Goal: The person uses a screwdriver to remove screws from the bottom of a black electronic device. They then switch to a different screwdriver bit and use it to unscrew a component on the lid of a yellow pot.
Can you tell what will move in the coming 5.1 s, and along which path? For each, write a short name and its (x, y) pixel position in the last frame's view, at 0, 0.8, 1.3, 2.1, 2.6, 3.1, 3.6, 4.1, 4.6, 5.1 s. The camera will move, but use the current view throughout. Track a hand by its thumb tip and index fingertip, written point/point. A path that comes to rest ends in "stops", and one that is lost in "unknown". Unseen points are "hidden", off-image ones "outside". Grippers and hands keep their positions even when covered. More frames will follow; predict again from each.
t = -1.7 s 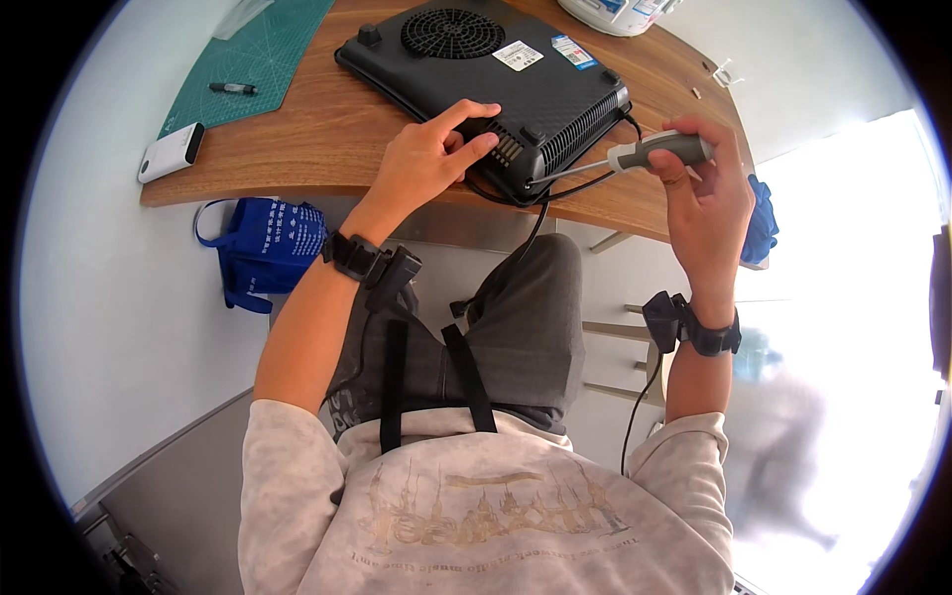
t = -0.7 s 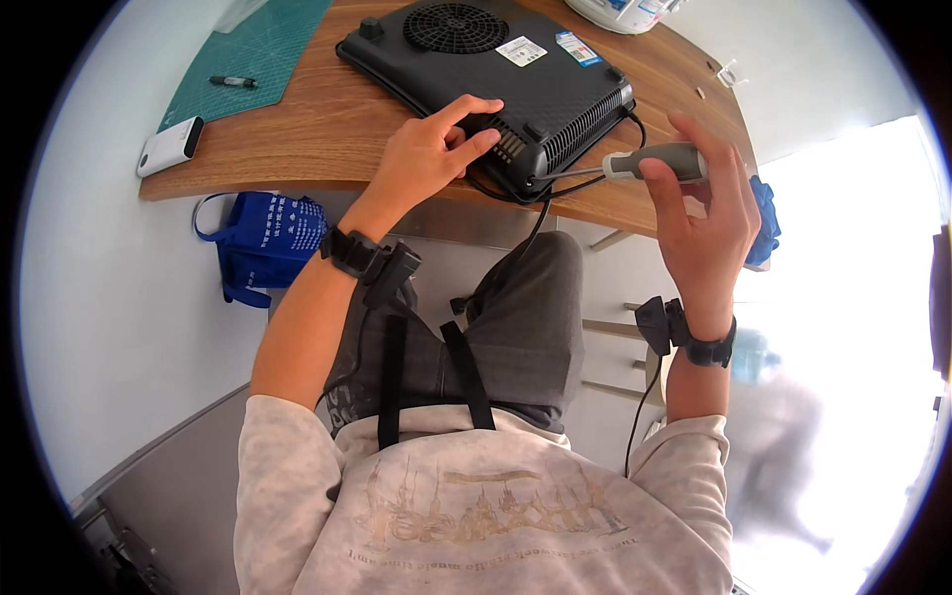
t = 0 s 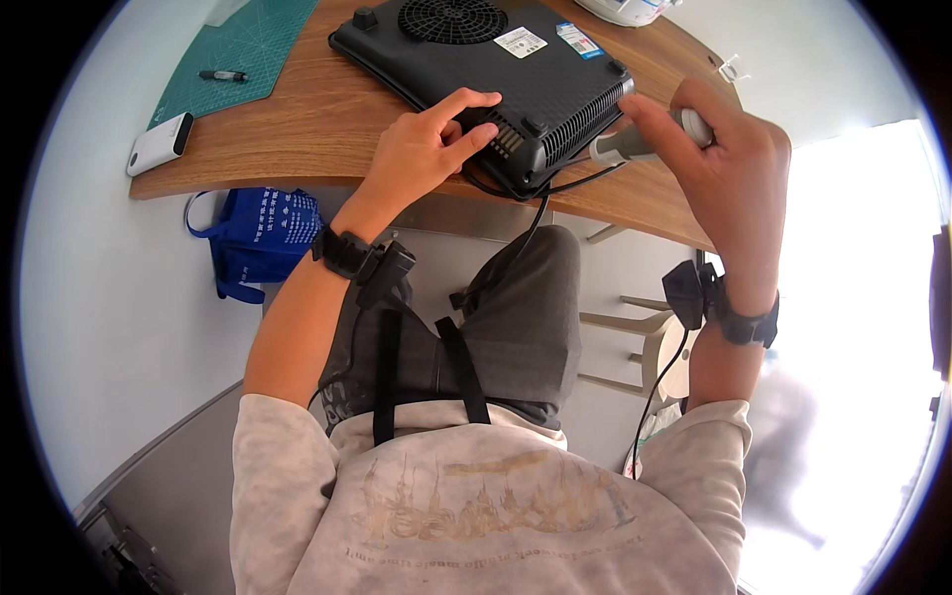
gray-handled screwdriver: (625, 144) (632, 142) (641, 146) (617, 129) (610, 132) (636, 151) (620, 150) (611, 125) (608, 127) (598, 125)
right hand: (628, 112)/(668, 106) (646, 117)/(660, 116) (658, 124)/(665, 111) (651, 110)/(659, 87) (604, 113)/(623, 77) (661, 152)/(661, 119) (641, 154)/(642, 107) (643, 128)/(640, 70) (587, 81)/(655, 111) (583, 120)/(613, 93)

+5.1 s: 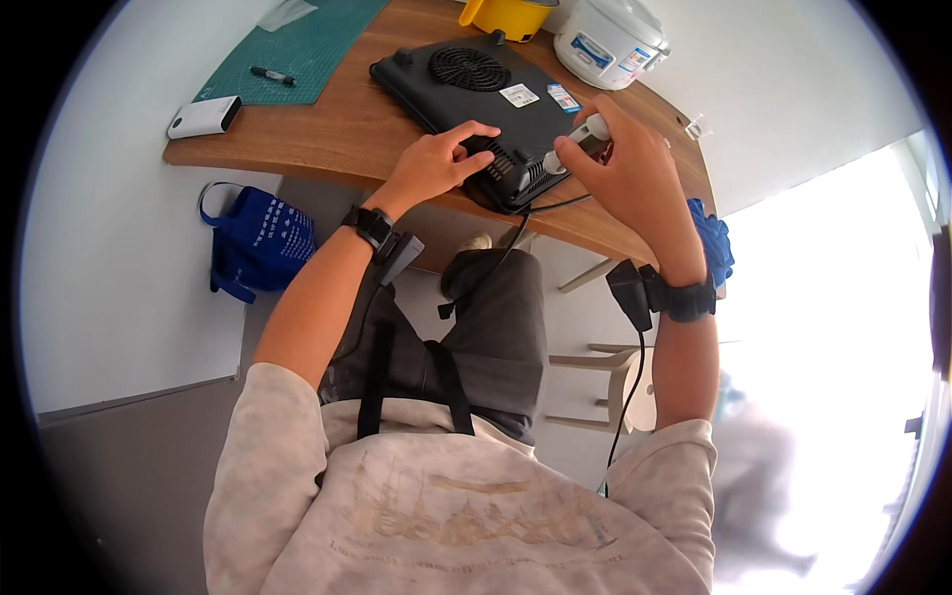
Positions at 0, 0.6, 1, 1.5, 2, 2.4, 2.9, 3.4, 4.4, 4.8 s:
gray-handled screwdriver: (573, 150) (594, 168) (601, 176) (596, 182) (599, 184) (590, 171) (587, 163) (565, 139) (582, 126) (593, 140)
left hand: (490, 158)/(494, 134) (488, 164)/(496, 138) (488, 163)/(497, 135) (491, 164)/(498, 139) (492, 165)/(499, 139) (492, 165)/(500, 138) (489, 165)/(500, 136) (512, 154)/(521, 130) (565, 146)/(577, 129) (589, 159)/(588, 128)
right hand: (563, 145)/(585, 130) (603, 177)/(607, 148) (613, 186)/(618, 159) (613, 200)/(613, 174) (618, 204)/(615, 175) (612, 185)/(611, 131) (585, 166)/(609, 138) (543, 117)/(582, 124) (597, 107)/(595, 84) (603, 128)/(620, 116)

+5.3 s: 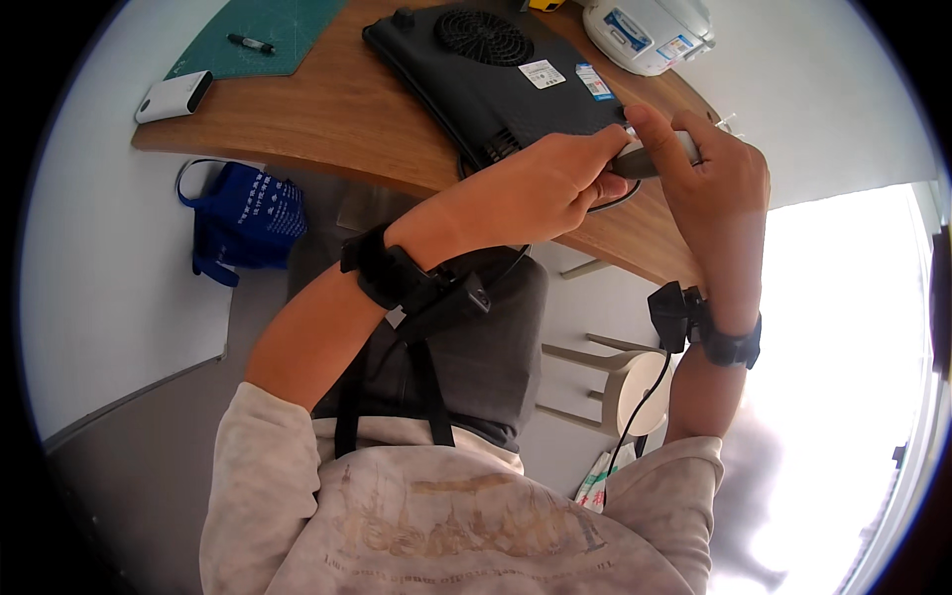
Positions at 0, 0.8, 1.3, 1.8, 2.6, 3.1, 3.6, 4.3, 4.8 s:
gray-handled screwdriver: (637, 161) (631, 163) (640, 157) (645, 153) (643, 171) (634, 200) (632, 208) (624, 229) (609, 205)
left hand: (619, 187)/(623, 154) (617, 183)/(632, 143) (639, 188)/(644, 142) (655, 186)/(646, 139) (647, 210)/(645, 160) (617, 230)/(631, 187) (604, 223)/(630, 188) (587, 233)/(612, 207) (580, 224)/(610, 189)
right hand: (630, 127)/(666, 140) (634, 129)/(696, 168) (632, 107)/(663, 130) (662, 163)/(669, 121) (667, 190)/(678, 146) (641, 222)/(661, 182) (665, 235)/(661, 194) (650, 266)/(660, 226) (638, 237)/(648, 185)

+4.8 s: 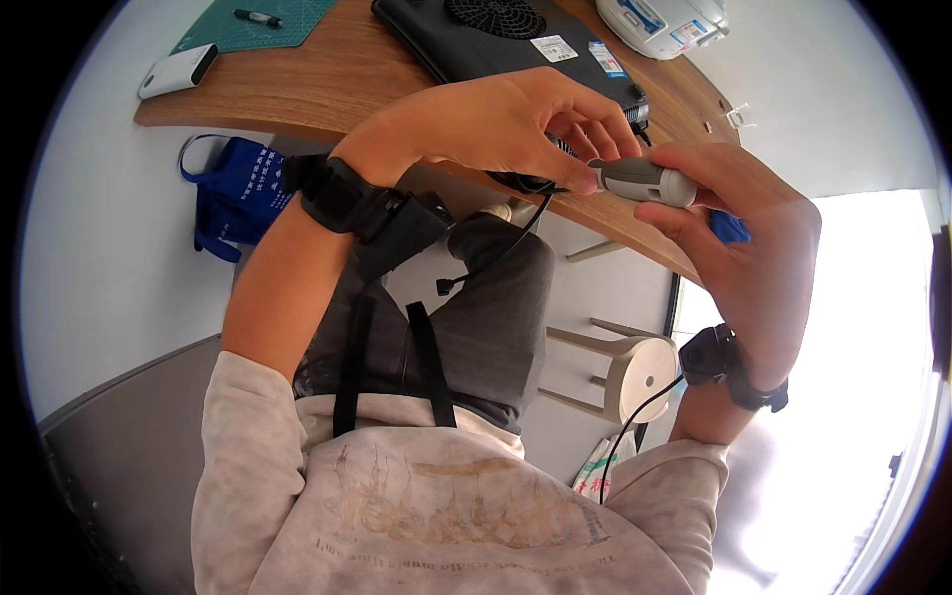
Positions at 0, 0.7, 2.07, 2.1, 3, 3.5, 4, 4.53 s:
black induction cooker: (512, 58) (512, 58) (512, 58) (512, 58) (512, 58) (512, 58) (541, 29) (510, 18)
gray-handled screwdriver: (625, 177) (631, 114) (636, 134) (639, 134) (681, 139) (708, 189) (666, 161) (649, 203)
black power cord with plug: (537, 216) (537, 216) (537, 216) (537, 216) (537, 216) (537, 216) (537, 216) (518, 224)
left hand: (593, 196)/(625, 163) (629, 161)/(635, 99) (643, 132)/(654, 99) (643, 142)/(657, 102) (622, 137)/(616, 105) (458, 148)/(460, 153) (469, 171)/(466, 176) (400, 129)/(424, 161)
right hand: (654, 210)/(666, 157) (582, 102)/(658, 104) (645, 100)/(686, 122) (644, 99)/(686, 123) (730, 126)/(724, 116) (703, 132)/(688, 133) (645, 99)/(642, 134) (619, 133)/(619, 177)

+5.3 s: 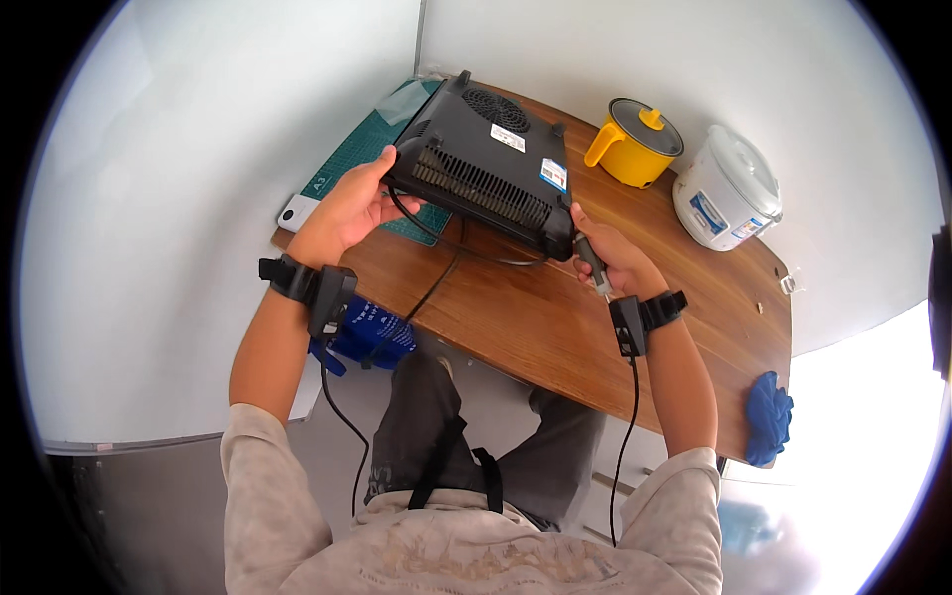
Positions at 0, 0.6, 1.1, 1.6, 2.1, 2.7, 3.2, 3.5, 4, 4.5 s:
black induction cooker: (485, 164) (454, 124) stops
gray-handled screwdriver: (593, 268) (517, 185) (504, 189) (552, 237) (644, 306) (641, 313) (638, 308) (658, 337) stops
black power cord with plug: (451, 265) (410, 216) (401, 216) (391, 216) (380, 226) (461, 196) (471, 201) (401, 194) (372, 203) (366, 195)
left hand: (390, 148)/(415, 171) (375, 133)/(385, 139) (369, 144)/(371, 150) (366, 152)/(358, 141) (356, 311)/(345, 306) (491, 257)/(473, 266) (506, 281)/(482, 274) (359, 216)/(363, 203) (294, 212)/(295, 212) (406, 229)/(412, 206)
right hand: (575, 204)/(570, 241) (494, 142)/(498, 177) (473, 144)/(486, 177) (527, 213)/(537, 205) (635, 310)/(644, 272) (642, 324)/(643, 294) (639, 320)/(643, 295) stops

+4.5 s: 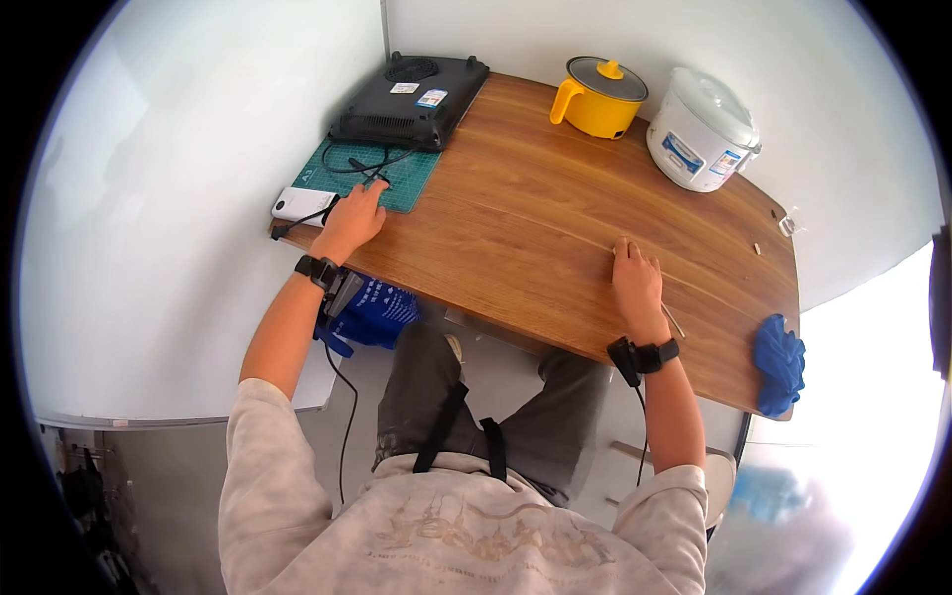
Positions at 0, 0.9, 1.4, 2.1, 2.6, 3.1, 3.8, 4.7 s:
gray-handled screwdriver: (647, 286) (680, 250) (685, 236) stops
black pen: (369, 173) (547, 194) (610, 213) (609, 189) (611, 213) (602, 214) (613, 219) (605, 220)
left hand: (376, 207)/(379, 185) (541, 204)/(547, 191) (616, 224)/(619, 209) (611, 189)/(605, 185) (609, 223)/(610, 210) (602, 226)/(591, 217) (604, 225)/(588, 223) (600, 228)/(585, 222)
right hand: (623, 263)/(623, 240) (659, 234)/(659, 215) (627, 208)/(617, 223) (637, 216)/(629, 221) (639, 206)/(625, 228) (630, 217)/(627, 238) (630, 217)/(626, 228) (626, 226)/(628, 228)

